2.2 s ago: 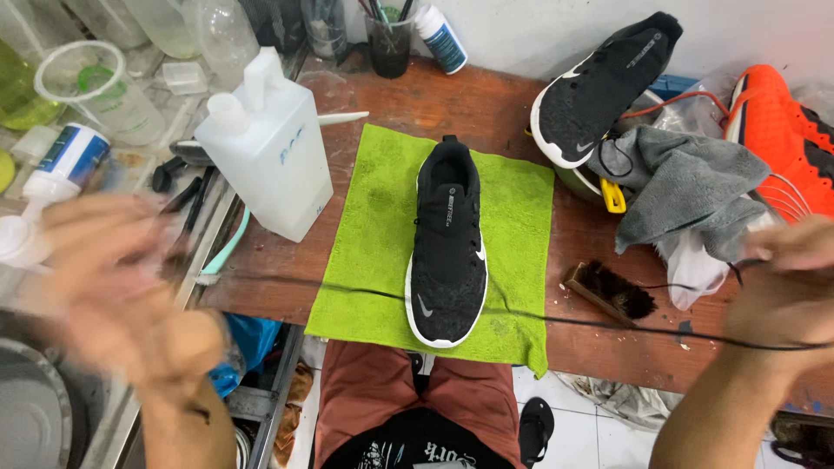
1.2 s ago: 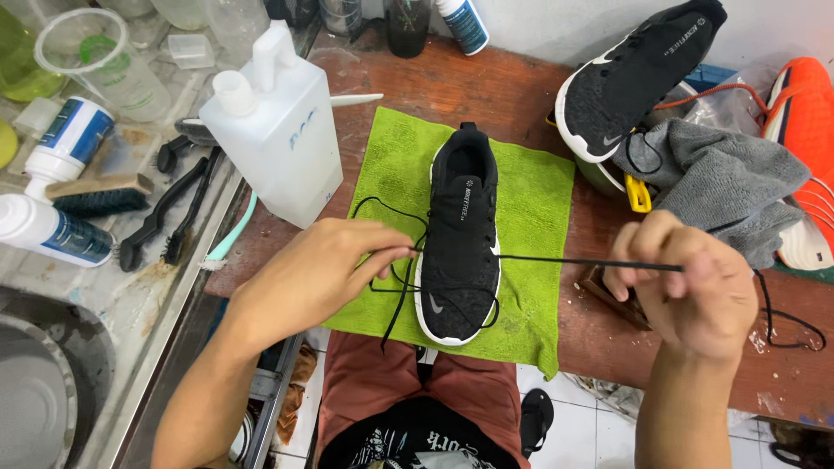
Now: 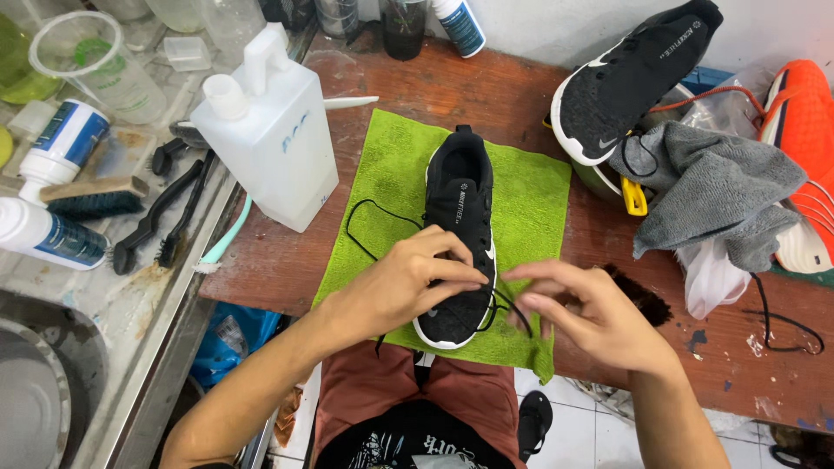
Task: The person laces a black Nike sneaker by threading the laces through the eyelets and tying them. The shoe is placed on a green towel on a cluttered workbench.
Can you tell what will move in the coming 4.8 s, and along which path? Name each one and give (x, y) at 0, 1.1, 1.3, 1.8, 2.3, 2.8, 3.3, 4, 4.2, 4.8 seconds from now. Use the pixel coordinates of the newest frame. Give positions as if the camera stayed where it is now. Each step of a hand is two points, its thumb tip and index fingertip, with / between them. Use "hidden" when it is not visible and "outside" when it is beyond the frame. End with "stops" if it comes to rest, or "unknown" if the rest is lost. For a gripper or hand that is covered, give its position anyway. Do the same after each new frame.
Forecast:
black Nike sneaker with white sole: (459, 224) (456, 249) (496, 206) (571, 194) (520, 194) (531, 194) (528, 203) (529, 196) (515, 198) (519, 198)
black shoelace: (502, 300) (441, 298) (416, 288) (493, 282) stops
left hand: (475, 284)/(482, 282) (490, 233)/(467, 201) (506, 204)/(491, 177) (542, 236)/(558, 214) (500, 228)/(517, 221) (531, 229)/(525, 233) (516, 240)/(530, 231) (508, 228)/(519, 216) (490, 231)/(503, 218) (498, 236)/(516, 220)
right hand: (528, 306)/(502, 275) (488, 279)/(491, 276) (525, 259)/(529, 256) (655, 198)/(674, 214) (607, 214)/(626, 225) (594, 216)/(600, 219) (589, 214)/(584, 221) (593, 217)/(596, 219) (596, 212)/(597, 214) (589, 216)/(592, 220)

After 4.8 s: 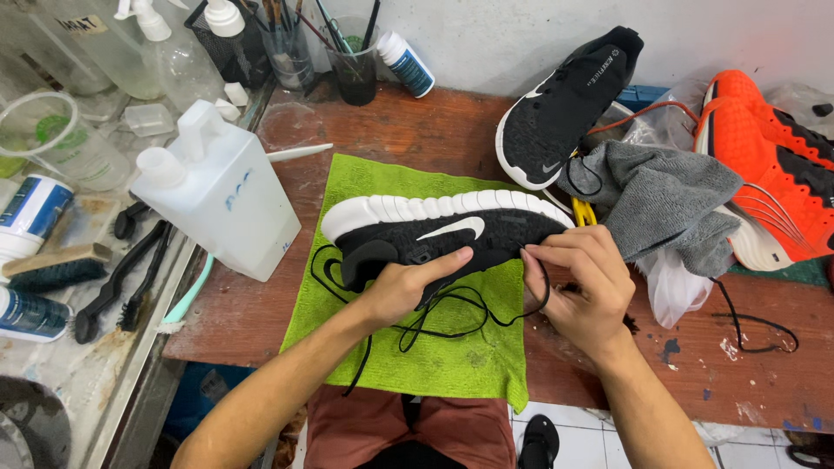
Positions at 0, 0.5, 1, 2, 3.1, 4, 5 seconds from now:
black Nike sneaker with white sole: (446, 237) (445, 239) (438, 241) (442, 242) (432, 242) (420, 251) (414, 240)
black shoelace: (446, 314) (445, 313) (444, 315) (447, 316) (450, 318) (431, 318) (421, 317)
left hand: (451, 269)/(468, 251) (460, 270)/(480, 250) (469, 272)/(482, 246) (443, 268)/(458, 254) (462, 271)/(475, 259) (467, 273)/(466, 264) (449, 281)/(445, 267)
right hand: (525, 244)/(528, 248) (525, 247)/(526, 248) (523, 247)/(524, 247) (520, 256)/(520, 258) (499, 274)/(499, 278) (483, 281)/(484, 272) (506, 303)/(489, 263)

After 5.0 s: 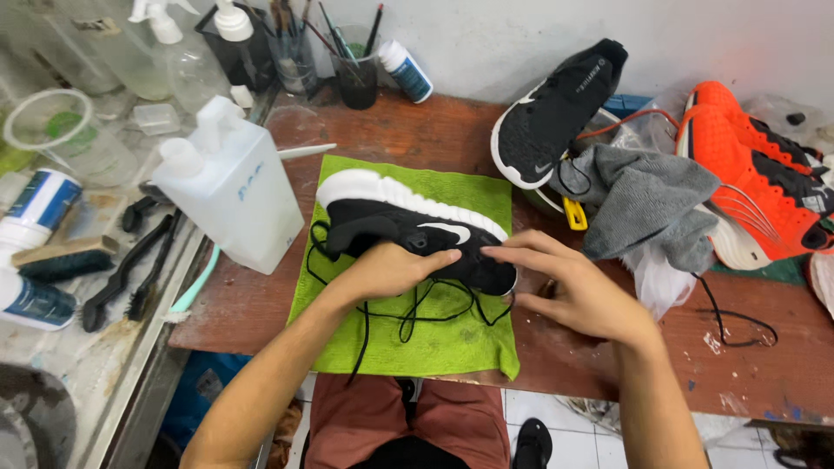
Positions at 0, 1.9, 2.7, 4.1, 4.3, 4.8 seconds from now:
black Nike sneaker with white sole: (417, 232) (460, 175) (434, 238) (434, 244) (412, 237) (412, 237)
black shoelace: (424, 302) (419, 322) (360, 307) (454, 351) (463, 365) (465, 371)
left hand: (450, 269)/(446, 259) (453, 235)/(452, 229) (328, 367)/(365, 359) (458, 201)/(452, 188) (474, 226)/(481, 164) (454, 260)/(471, 256)
right hand: (503, 290)/(487, 251) (749, 134)/(736, 138) (456, 231)/(454, 235) (809, 331)/(796, 311) (720, 326)/(702, 278) (498, 278)/(483, 258)

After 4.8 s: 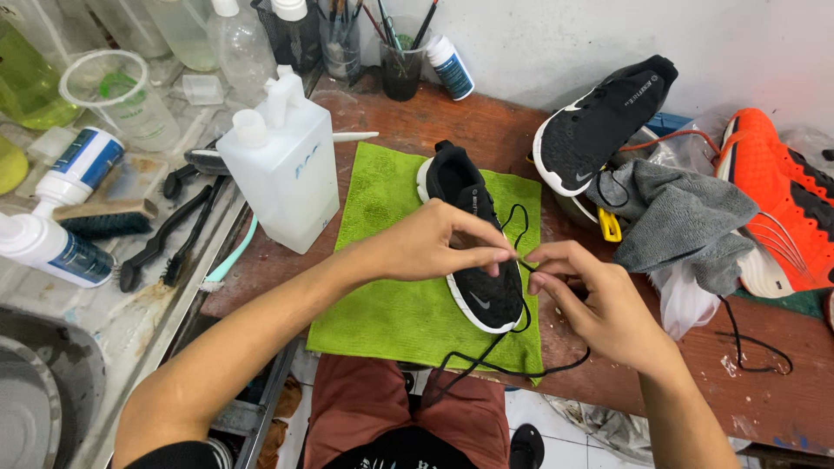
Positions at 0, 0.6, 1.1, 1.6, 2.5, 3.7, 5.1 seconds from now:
black Nike sneaker with white sole: (469, 232) (469, 232) (469, 232) (469, 232) (479, 251) stops
black shoelace: (502, 367) (489, 363) (485, 361) (478, 358) (488, 363) stops
left hand: (502, 258)/(519, 255) (508, 295)/(520, 278) (481, 262)/(492, 253) (474, 263)/(478, 243) (492, 271)/(451, 264) (488, 276)/(488, 268) (503, 293)/(487, 255)
right hand: (539, 280)/(526, 259) (510, 272)/(509, 266) (515, 280)/(516, 281) (485, 275)/(481, 268) (529, 294)/(529, 290) (538, 291)/(528, 290) (525, 291)/(521, 289)

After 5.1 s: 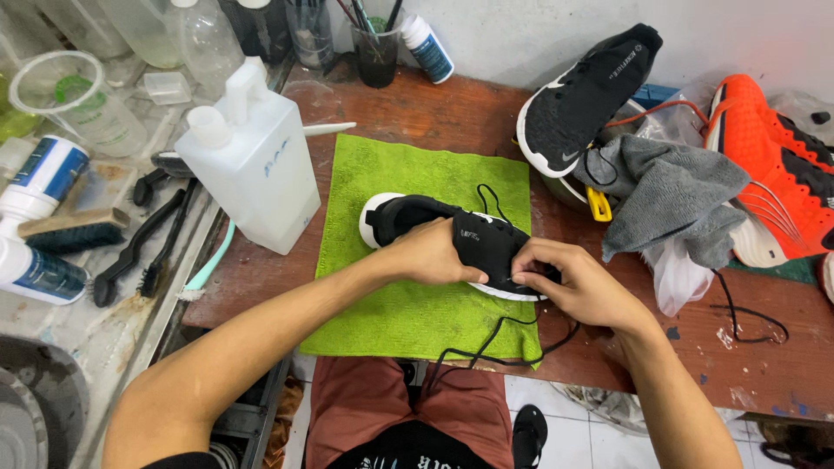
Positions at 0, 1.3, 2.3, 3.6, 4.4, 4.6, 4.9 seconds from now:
left hand: (493, 282)/(476, 243) (500, 289)/(477, 249) (511, 289)/(483, 246) (509, 295)/(485, 254) (510, 290)/(485, 260) (508, 290)/(483, 259) (500, 290)/(481, 262)
right hand: (516, 278)/(512, 277) (523, 289)/(527, 284) (530, 289)/(535, 288) (525, 290)/(529, 289) (522, 287)/(525, 288) (527, 289)/(530, 290) (527, 293)/(534, 292)

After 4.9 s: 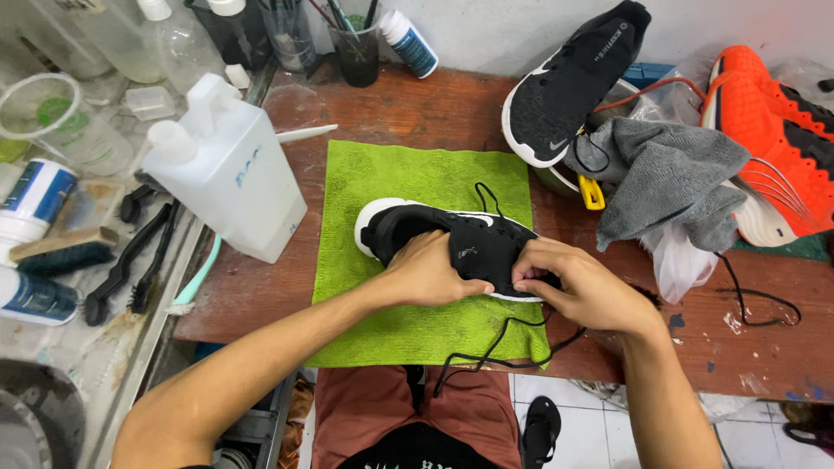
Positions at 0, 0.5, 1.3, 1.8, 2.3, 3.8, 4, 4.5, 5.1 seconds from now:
black Nike sneaker with white sole: (459, 245) (461, 246) (460, 246) (461, 244) (458, 244) (460, 244) (462, 246) (469, 276) (434, 277)
black shoelace: (485, 358) (488, 359) (490, 359) (489, 359) (488, 358) (485, 361) (482, 363) (435, 341) (485, 310)
left hand: (487, 288)/(469, 259) (488, 283)/(462, 268) (488, 286)/(465, 262) (503, 286)/(470, 253) (493, 285)/(469, 256) (488, 284)/(467, 266) (489, 283)/(469, 266) (453, 339)/(450, 271) (433, 317)/(413, 229)
right hand: (516, 289)/(522, 288) (509, 288)/(513, 287) (513, 284)/(515, 283) (513, 284)/(517, 280) (519, 282)/(518, 284) (501, 285)/(497, 281) (478, 312)/(467, 303) (489, 263)/(486, 202) (533, 293)/(541, 315)

